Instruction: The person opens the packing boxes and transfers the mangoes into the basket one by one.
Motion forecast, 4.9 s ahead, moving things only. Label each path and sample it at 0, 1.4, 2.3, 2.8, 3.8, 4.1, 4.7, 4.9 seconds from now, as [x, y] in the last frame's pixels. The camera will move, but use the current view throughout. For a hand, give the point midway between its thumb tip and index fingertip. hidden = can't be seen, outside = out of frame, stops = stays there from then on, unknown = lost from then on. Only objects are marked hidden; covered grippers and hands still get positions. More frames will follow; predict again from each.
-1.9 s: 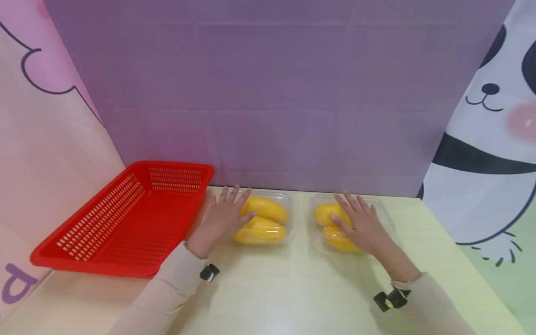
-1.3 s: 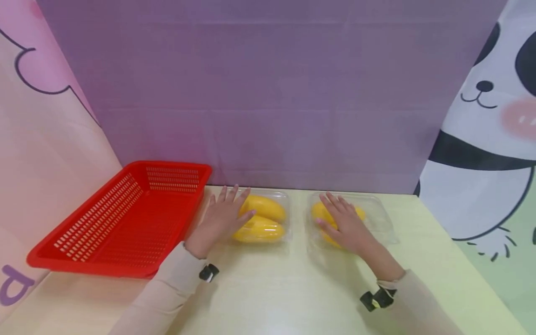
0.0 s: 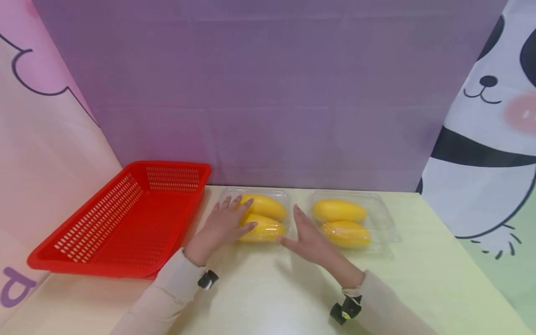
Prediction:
left hand: [255, 212] [247, 219] stops

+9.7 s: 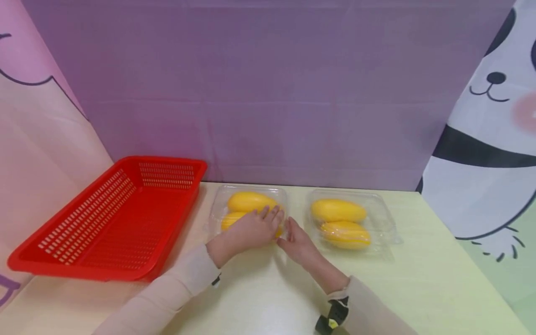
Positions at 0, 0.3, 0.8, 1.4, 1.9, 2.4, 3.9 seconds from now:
clear plastic clamshell box: [249, 214] [249, 214] [249, 213] [250, 212] [251, 211] [250, 207] [252, 200]
left hand: [280, 222] [280, 221] [270, 222] [259, 210] [262, 188] [262, 171] [252, 145]

